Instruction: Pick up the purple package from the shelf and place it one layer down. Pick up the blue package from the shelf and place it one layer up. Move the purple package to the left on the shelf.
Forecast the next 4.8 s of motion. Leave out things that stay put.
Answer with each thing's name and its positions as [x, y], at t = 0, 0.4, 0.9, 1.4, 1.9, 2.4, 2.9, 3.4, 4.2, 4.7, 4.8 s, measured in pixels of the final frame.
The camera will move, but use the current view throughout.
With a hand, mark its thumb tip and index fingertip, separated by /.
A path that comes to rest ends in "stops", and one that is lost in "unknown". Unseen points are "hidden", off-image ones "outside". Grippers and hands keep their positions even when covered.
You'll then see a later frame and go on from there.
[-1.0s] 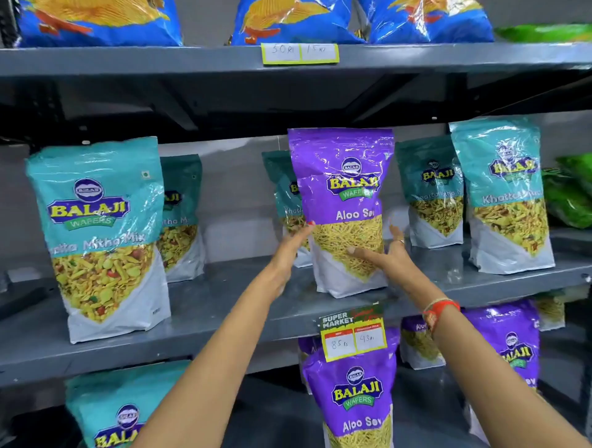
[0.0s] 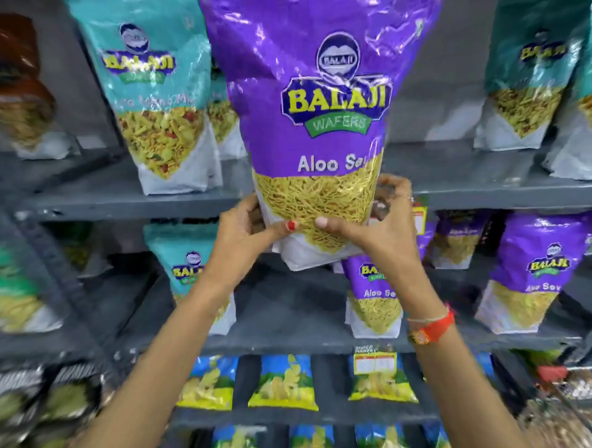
purple Balaji Aloo Sev package: [319, 120] [282, 247] [293, 276] [309, 263] [309, 263] [309, 263] [309, 263] [309, 263] [309, 263] [293, 276] [290, 278]
teal Balaji Khatta Mitha Mix package: [190, 272] [190, 272] [190, 272] [190, 272] [182, 286] [200, 260] [420, 21] [392, 92] [364, 163] stops
left hand: [295, 229]/[286, 203] [260, 310]/[247, 286] [265, 308]/[259, 296] [192, 320]/[168, 308] [178, 328]/[166, 310] [187, 318]/[170, 290] [386, 123]/[359, 92] [388, 127]/[353, 122] [258, 277]/[245, 266] [260, 300]/[255, 292] [256, 306]/[250, 296]
right hand: [315, 221]/[368, 180] [267, 308]/[305, 274] [271, 313]/[302, 293] [210, 332]/[232, 303] [196, 329]/[217, 305] [217, 325]/[236, 289] [423, 132]/[458, 91] [411, 142]/[422, 118] [299, 303]/[310, 275] [263, 318]/[297, 290] [265, 327]/[295, 293]

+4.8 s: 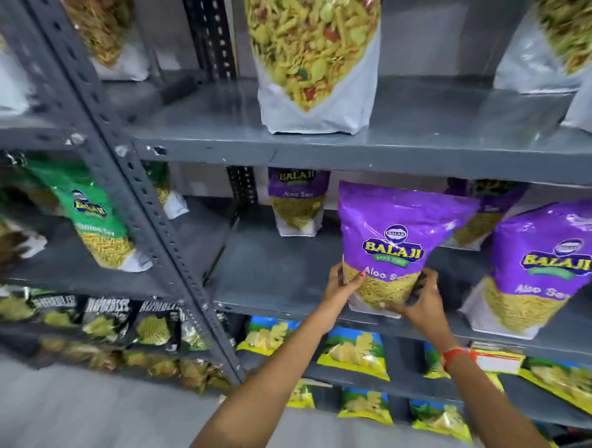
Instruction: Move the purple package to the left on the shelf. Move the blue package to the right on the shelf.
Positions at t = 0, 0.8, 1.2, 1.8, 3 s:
purple Balaji Aloo Sev package: [390, 249] [291, 238] [283, 240] stops
teal Balaji Khatta Mitha Mix package: [581, 106] [581, 106] [581, 106] [581, 106] outside
left hand: [362, 281]/[349, 268] [267, 264]/[262, 253] [260, 268]/[255, 256] [339, 240]/[336, 224] outside
right hand: [374, 308]/[409, 273] [281, 290]/[312, 258] [273, 293]/[307, 258] [408, 254]/[423, 233] outside

